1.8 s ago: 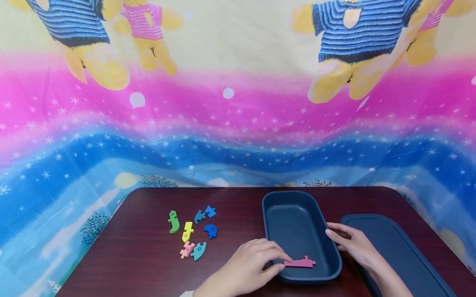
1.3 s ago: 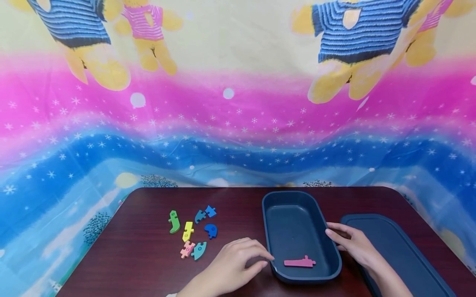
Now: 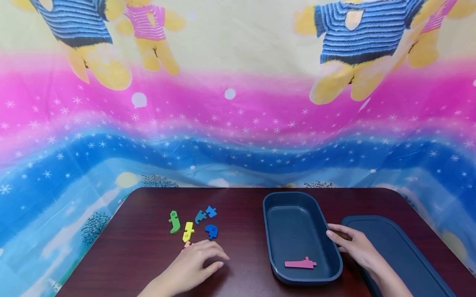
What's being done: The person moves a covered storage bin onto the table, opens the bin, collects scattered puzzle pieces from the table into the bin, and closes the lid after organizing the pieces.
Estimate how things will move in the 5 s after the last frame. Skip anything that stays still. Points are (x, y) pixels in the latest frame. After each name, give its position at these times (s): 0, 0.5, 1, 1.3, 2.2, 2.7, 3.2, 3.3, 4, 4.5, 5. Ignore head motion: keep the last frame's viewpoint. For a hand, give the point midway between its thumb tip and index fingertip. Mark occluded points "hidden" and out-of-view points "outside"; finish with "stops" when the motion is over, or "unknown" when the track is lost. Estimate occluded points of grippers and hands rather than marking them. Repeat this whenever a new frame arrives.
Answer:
teal curved puzzle piece: (199, 250) (199, 250) (199, 250) (199, 250) (199, 249) (199, 250) (199, 248) (199, 248) (204, 249) (211, 247) (218, 245)
left hand: (228, 264) (220, 259) (211, 258) (205, 256) (204, 254) (206, 255) (207, 252) (207, 252) (211, 251) (217, 249) (225, 249)

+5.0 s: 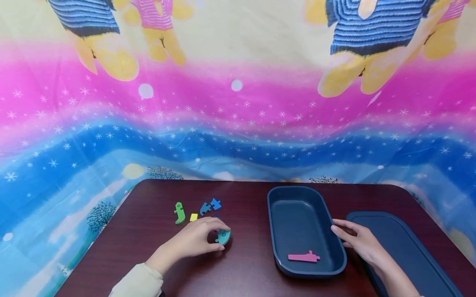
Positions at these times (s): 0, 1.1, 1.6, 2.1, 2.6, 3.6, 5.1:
teal curved puzzle piece: (223, 237) (241, 232) (255, 228) (269, 232) (277, 236) (279, 238) (286, 250)
left hand: (229, 241) (247, 236) (261, 233) (275, 237) (285, 241) (288, 244) (265, 242)

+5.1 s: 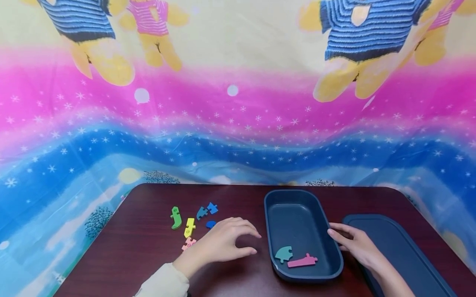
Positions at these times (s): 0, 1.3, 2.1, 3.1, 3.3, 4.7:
left hand: (262, 247) (218, 244) (204, 246) (196, 249) stops

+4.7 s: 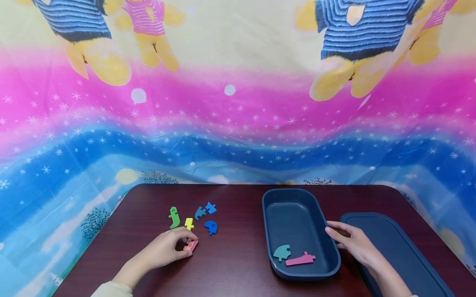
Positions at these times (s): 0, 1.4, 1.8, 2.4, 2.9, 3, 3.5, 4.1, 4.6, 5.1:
small light pink puzzle piece: (190, 245) (216, 239) (228, 235) (242, 233) (252, 230) (255, 229) (266, 228) (276, 224) (282, 226) (282, 227)
left hand: (197, 248) (223, 242) (234, 238) (248, 236) (259, 233) (262, 233) (273, 232) (283, 228) (289, 228) (289, 229)

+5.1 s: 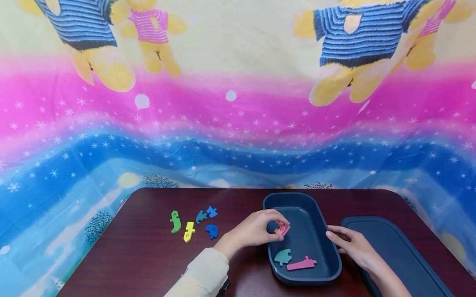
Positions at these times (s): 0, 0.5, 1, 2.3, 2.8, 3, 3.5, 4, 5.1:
small light pink puzzle piece: (283, 230) (280, 245) stops
left hand: (290, 233) (288, 232) (279, 228) (244, 230) (230, 235) (227, 236) (225, 234) (223, 232) (219, 234)

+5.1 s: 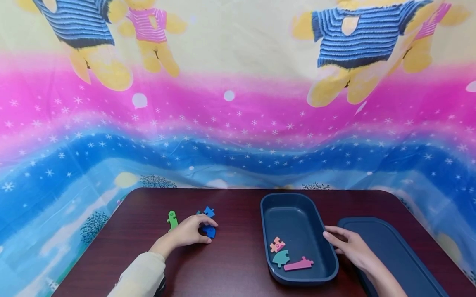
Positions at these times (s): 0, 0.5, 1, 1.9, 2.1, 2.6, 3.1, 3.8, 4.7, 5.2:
dark blue rounded puzzle piece: (209, 232) (210, 231) (213, 229) (225, 224) (229, 222) (245, 221) (255, 218) (270, 219) (272, 220) (272, 232)
left hand: (217, 234) (217, 234) (220, 231) (232, 226) (238, 224) (254, 223) (264, 222) (279, 223) stops

